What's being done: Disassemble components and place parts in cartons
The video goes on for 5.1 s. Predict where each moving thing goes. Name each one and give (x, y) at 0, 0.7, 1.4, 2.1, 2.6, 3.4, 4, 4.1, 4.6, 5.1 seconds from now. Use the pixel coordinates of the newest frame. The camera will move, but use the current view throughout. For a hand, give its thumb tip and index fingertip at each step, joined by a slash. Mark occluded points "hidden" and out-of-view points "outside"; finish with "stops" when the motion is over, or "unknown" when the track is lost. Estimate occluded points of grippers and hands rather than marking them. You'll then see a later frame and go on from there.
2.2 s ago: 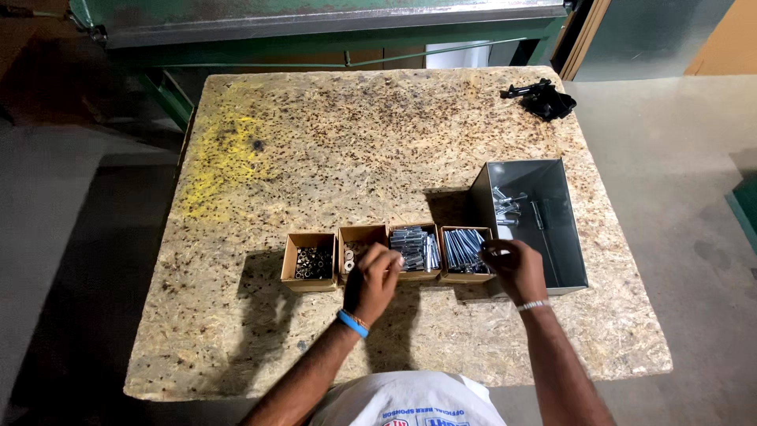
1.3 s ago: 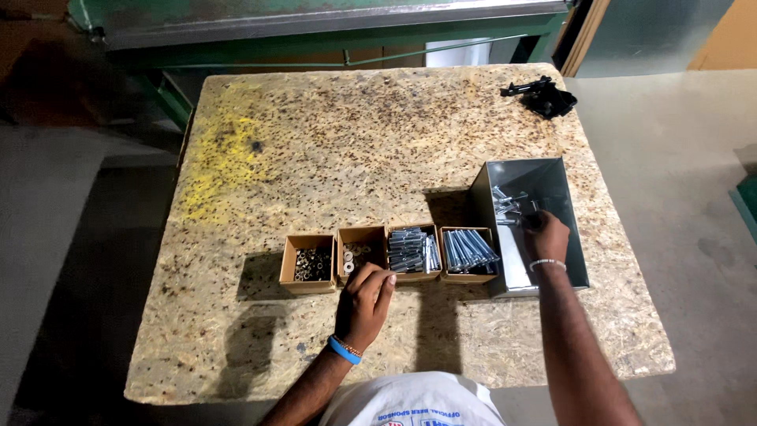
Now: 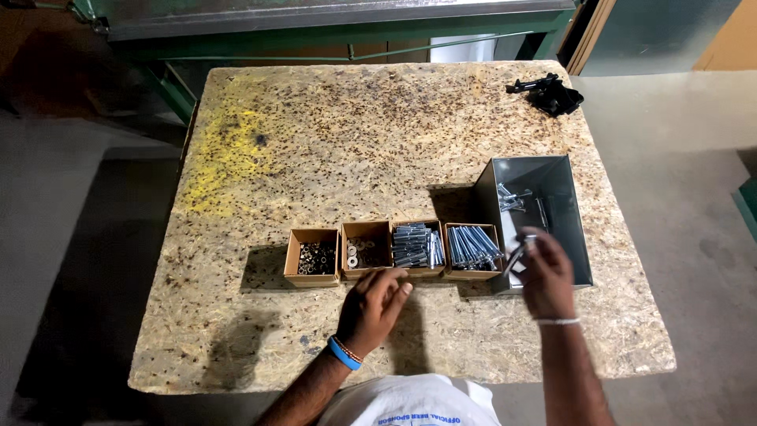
steel bolt assembly: (516, 254) (393, 322) (394, 302) (392, 290) (401, 285) (404, 285) (409, 300) (412, 303) (460, 271) (466, 268)
left hand: (408, 287)/(406, 276) (392, 310)/(382, 312) (383, 281)/(377, 300) (379, 269)/(371, 292) (345, 249)/(344, 258) (372, 262)/(373, 258) (406, 311)/(408, 297) (407, 315)/(410, 303) (402, 250)/(402, 244) (407, 258)/(407, 247)
right hand: (528, 247)/(525, 232) (393, 327)/(394, 322) (388, 312)/(391, 304) (388, 298)/(393, 286) (393, 289)/(397, 284) (408, 298)/(401, 288) (411, 311)/(414, 299) (413, 313)/(417, 304) (456, 285)/(452, 267) (464, 281)/(467, 262)

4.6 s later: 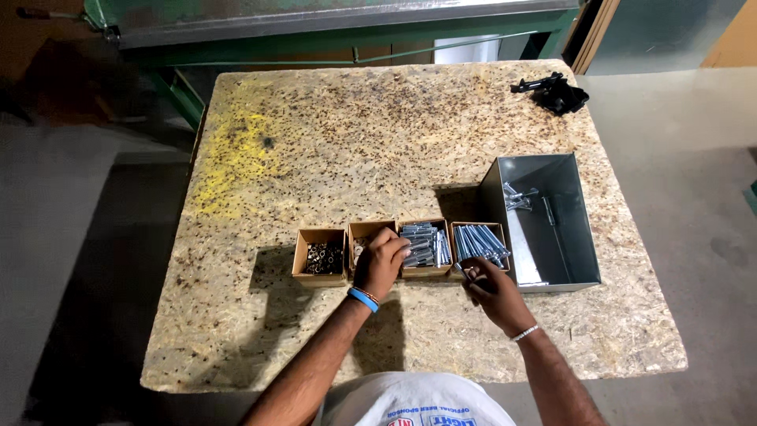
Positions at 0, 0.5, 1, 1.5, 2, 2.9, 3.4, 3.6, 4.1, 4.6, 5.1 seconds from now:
steel bolt assembly: (466, 271) (472, 268) (488, 260) (489, 262) (464, 265) (455, 210) (482, 199) (492, 217) hidden hidden hidden
left hand: (408, 251)/(408, 244) (413, 258)/(413, 247) (411, 256)/(410, 249) (430, 254)/(428, 242) (446, 279)/(444, 271) (417, 262)/(411, 260) (413, 269)/(407, 268) (407, 271)/(403, 272) (410, 275)/(405, 275) (405, 281)/(403, 281) (403, 283)/(399, 285)
right hand: (463, 285)/(458, 267) (471, 281)/(473, 261) (480, 264)/(485, 258) (478, 267)/(484, 254) (451, 271)/(454, 268) (451, 226)/(455, 204) (482, 209)/(484, 203) (490, 230)/(495, 222) (487, 235)/(489, 229) (552, 221)/(555, 216) (552, 210)/(546, 222)

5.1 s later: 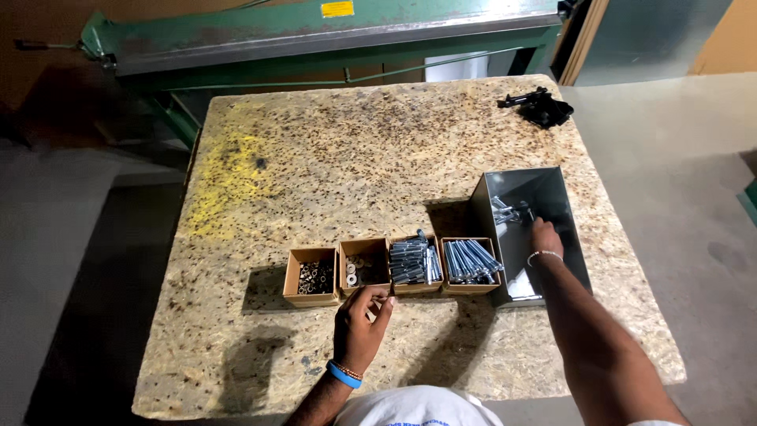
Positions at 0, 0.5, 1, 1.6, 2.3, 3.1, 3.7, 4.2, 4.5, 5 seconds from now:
steel bolt assembly: (531, 217) (530, 234) (443, 282) (405, 314) (395, 310) (382, 301) (388, 289) (389, 295) (393, 293) (413, 306)
left hand: (390, 299)/(387, 300) (388, 299)/(386, 299) (413, 294)/(413, 278) (388, 307)/(392, 307) (387, 294)/(387, 309) (380, 284)/(375, 305) (330, 273)/(324, 267) (391, 288)/(386, 277) (373, 280)/(370, 263) (405, 314)/(405, 311)
right hand: (541, 220)/(536, 232) (535, 235)/(547, 244) (463, 281)/(453, 294) (411, 322)/(425, 310) (398, 320)/(399, 304) (385, 304)/(383, 306) (392, 293)/(393, 292) (386, 298)/(387, 296) (408, 306)/(404, 292) (410, 317)/(417, 308)

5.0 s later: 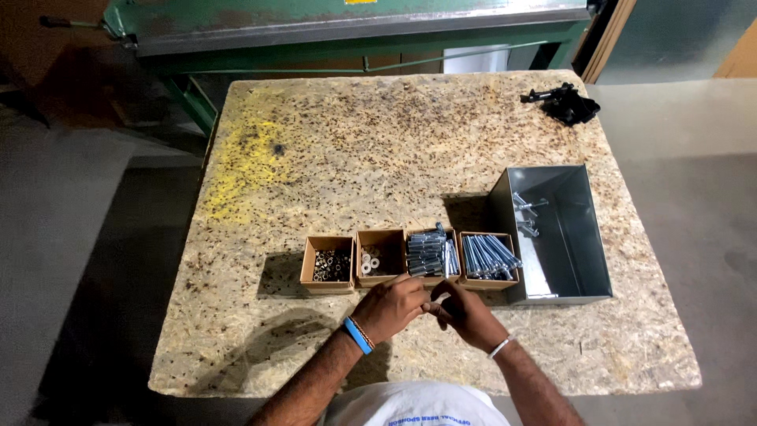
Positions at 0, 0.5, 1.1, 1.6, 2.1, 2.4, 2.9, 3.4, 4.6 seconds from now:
steel bolt assembly: (434, 301) (472, 276) (503, 274) (505, 249) (501, 247) (494, 245) (477, 234) (455, 226) hidden
left hand: (421, 308)/(421, 305) (421, 261)/(419, 255) (419, 260)/(418, 250) (412, 260)/(418, 253) (414, 260)/(417, 254) (419, 264)/(422, 257) (436, 271)/(434, 262) (425, 271)/(421, 264) (401, 260)/(397, 259)
right hand: (426, 311)/(433, 303) (473, 296)/(470, 277) (492, 276)/(500, 266) (504, 258)/(505, 245) (501, 251)/(500, 242) (492, 261)/(492, 246) (472, 244)/(486, 223) (452, 227)/(451, 220) (553, 210)/(552, 209)

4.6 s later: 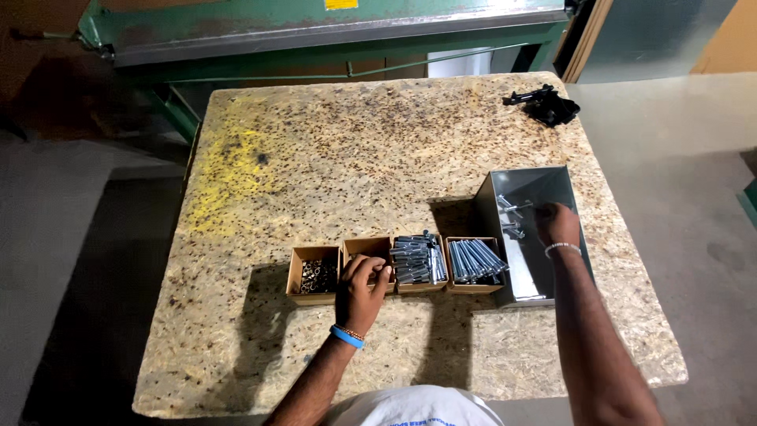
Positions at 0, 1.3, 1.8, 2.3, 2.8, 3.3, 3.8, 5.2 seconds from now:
steel bolt assembly: (525, 207) (463, 271) (414, 314) (396, 304) (404, 305) (402, 297) (399, 302) (450, 285)
left hand: (387, 266)/(383, 265) (405, 294)/(403, 284) (404, 308)/(396, 311) (384, 296)/(380, 303) (385, 287)/(383, 300) (329, 273)/(328, 246) (387, 287)/(386, 285) (436, 306)/(436, 291)
right hand: (537, 209)/(536, 208) (462, 278)/(454, 273) (411, 323)/(416, 315) (398, 310)/(400, 327) (397, 315)/(407, 305) (404, 304)/(398, 311) (405, 319)/(400, 311) (439, 293)/(446, 290)

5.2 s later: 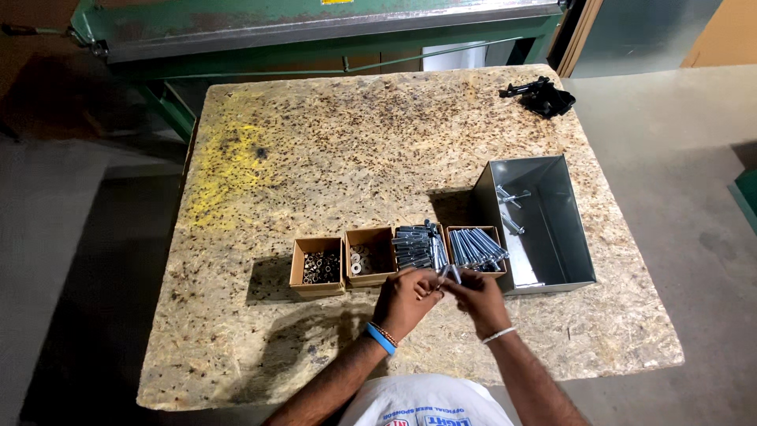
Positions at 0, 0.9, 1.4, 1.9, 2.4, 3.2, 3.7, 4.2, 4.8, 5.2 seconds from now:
steel bolt assembly: (451, 275) (452, 238) (479, 224) (493, 236) hidden hidden hidden hidden hidden hidden
steel bolt assembly: (512, 224) (512, 224) (512, 224) hidden hidden (517, 231) (546, 239) (556, 248) (525, 263) (508, 252)
left hand: (437, 295)/(437, 281) (416, 286)/(413, 280) (411, 286)/(409, 281) (410, 287)/(409, 283) (406, 288)/(404, 284) (413, 294)/(408, 275) (453, 264)/(461, 229) (451, 260)/(463, 227) (420, 264)/(420, 242) (410, 301)/(404, 281)
right hand: (440, 282)/(446, 279) (454, 248)/(455, 240) (477, 236)/(479, 226) (491, 242)/(493, 231) (492, 236)/(491, 228) (517, 232)/(522, 233) (559, 232)/(566, 226) (568, 243)/(576, 236) (535, 247)/(533, 240) (511, 253)/(499, 244)

